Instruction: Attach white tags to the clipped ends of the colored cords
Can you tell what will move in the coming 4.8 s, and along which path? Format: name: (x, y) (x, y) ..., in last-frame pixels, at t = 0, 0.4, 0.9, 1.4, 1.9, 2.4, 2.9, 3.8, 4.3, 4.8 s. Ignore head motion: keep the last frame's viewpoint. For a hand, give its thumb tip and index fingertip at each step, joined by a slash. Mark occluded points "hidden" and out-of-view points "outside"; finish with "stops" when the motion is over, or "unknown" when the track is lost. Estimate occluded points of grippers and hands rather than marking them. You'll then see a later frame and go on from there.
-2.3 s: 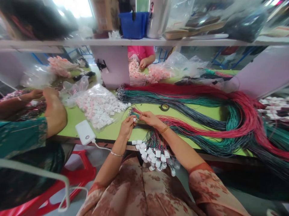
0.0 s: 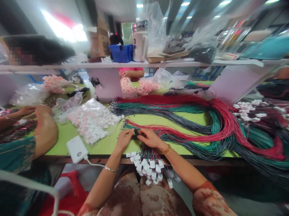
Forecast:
right hand: (138, 137)/(142, 138) (137, 136)/(140, 138) (139, 124)/(142, 127) (135, 124)/(138, 119) (138, 136)/(140, 143) (138, 135)/(140, 140) (133, 164)/(133, 165) (134, 138)/(134, 137) (137, 136)/(137, 138) (135, 133)/(135, 133)

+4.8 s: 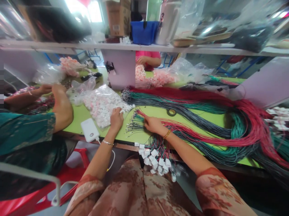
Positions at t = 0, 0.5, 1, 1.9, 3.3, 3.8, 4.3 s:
small white plastic tag: (121, 111) (133, 116) (138, 118) (135, 123) (140, 121) (138, 120) (137, 119)
left hand: (122, 113)/(123, 111) (132, 115)/(131, 114) (138, 118)/(138, 117) (135, 123)/(135, 121) (141, 119)/(139, 118) (140, 118)/(138, 118) (137, 118)/(136, 118)
right hand: (145, 123)/(145, 123) (138, 118)/(139, 120) (140, 120)/(143, 123) (145, 117)/(145, 118) (142, 121)/(144, 124) (144, 109)/(143, 110) (139, 111)/(140, 112)

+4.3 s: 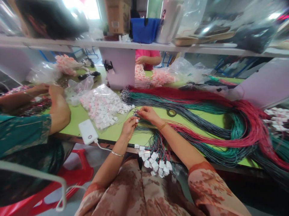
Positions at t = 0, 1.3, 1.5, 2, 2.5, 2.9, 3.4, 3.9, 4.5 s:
small white plastic tag: hidden hidden hidden hidden (127, 114) (137, 119) (137, 118) (137, 118) (137, 122)
left hand: (137, 119)/(136, 119) (144, 126)/(145, 126) (170, 163)/(175, 158) (123, 113)/(123, 112) (131, 113)/(130, 113) (137, 117)/(137, 115) (137, 116)/(136, 115) (138, 117)/(138, 116) (139, 121)/(137, 120)
right hand: (139, 111)/(140, 113) (141, 120)/(143, 124) (140, 127)/(140, 127) (141, 124)/(140, 125) (139, 121)/(139, 122) (141, 121)/(142, 123) (143, 121)/(143, 123) (142, 121)/(143, 123) (140, 121)/(141, 125)

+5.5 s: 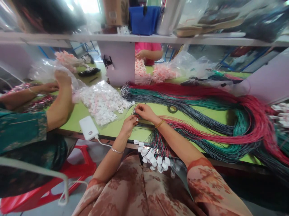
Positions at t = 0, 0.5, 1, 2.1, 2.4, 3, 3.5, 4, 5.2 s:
small white plastic tag: (137, 119) (136, 117) (139, 117) (144, 119) (142, 118) (137, 118) (139, 119) (138, 118) hidden
left hand: (139, 118)/(138, 117) (137, 115)/(136, 115) (140, 115)/(139, 115) (147, 118)/(145, 117) (140, 118)/(139, 116) (138, 115)/(138, 116) (139, 117)/(138, 117) (138, 117)/(137, 116) (173, 162)/(179, 158)
right hand: (136, 111)/(137, 112) (143, 118)/(143, 118) (142, 119)/(142, 120) (123, 145)/(117, 143) (137, 122)/(133, 117) (151, 110)/(150, 111) (143, 104)/(143, 106) (144, 118)/(145, 118) (140, 123)/(141, 123)

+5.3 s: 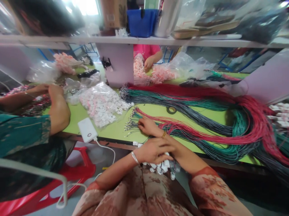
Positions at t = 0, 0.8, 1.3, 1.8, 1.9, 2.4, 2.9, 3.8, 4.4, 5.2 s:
small white plastic tag: hidden (121, 111) (135, 116) (137, 117) (137, 117) (134, 121) (135, 121) stops
left hand: (169, 156)/(174, 151) (122, 114)/(123, 111) (135, 115)/(135, 114) (138, 117)/(137, 116) (138, 117)/(136, 116) (134, 120)/(134, 119) (136, 119)/(135, 119) (136, 117)/(135, 116) (139, 118)/(137, 118) (138, 119)/(137, 118)
right hand: (140, 126)/(140, 126) (137, 120)/(138, 121) (141, 119)/(141, 121) (139, 119)/(141, 122) (139, 119)/(140, 122) (145, 117)/(144, 118) (146, 116)/(146, 117) (140, 116)/(142, 118) (139, 120)/(141, 123) (146, 112)/(146, 114)

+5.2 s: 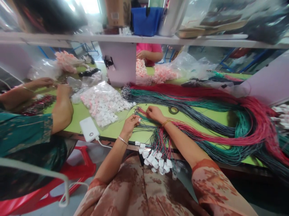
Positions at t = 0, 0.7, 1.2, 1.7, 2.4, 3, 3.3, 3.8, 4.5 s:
small white plastic tag: hidden hidden hidden hidden hidden hidden (135, 114) (138, 117) (135, 120)
left hand: (141, 119)/(139, 118) (139, 118)/(138, 117) (139, 118)/(139, 117) (141, 118)/(140, 118) (142, 120)/(144, 119) (122, 110)/(123, 107) (135, 113)/(136, 112) (140, 115)/(138, 116) (136, 118)/(135, 119)
right hand: (148, 111)/(148, 114) (141, 112)/(144, 115) (143, 120)/(146, 122) (141, 121)/(144, 123) (141, 127)/(140, 128) (138, 120)/(138, 121) (141, 118)/(141, 119) (141, 120)/(142, 120) (143, 118)/(143, 118)

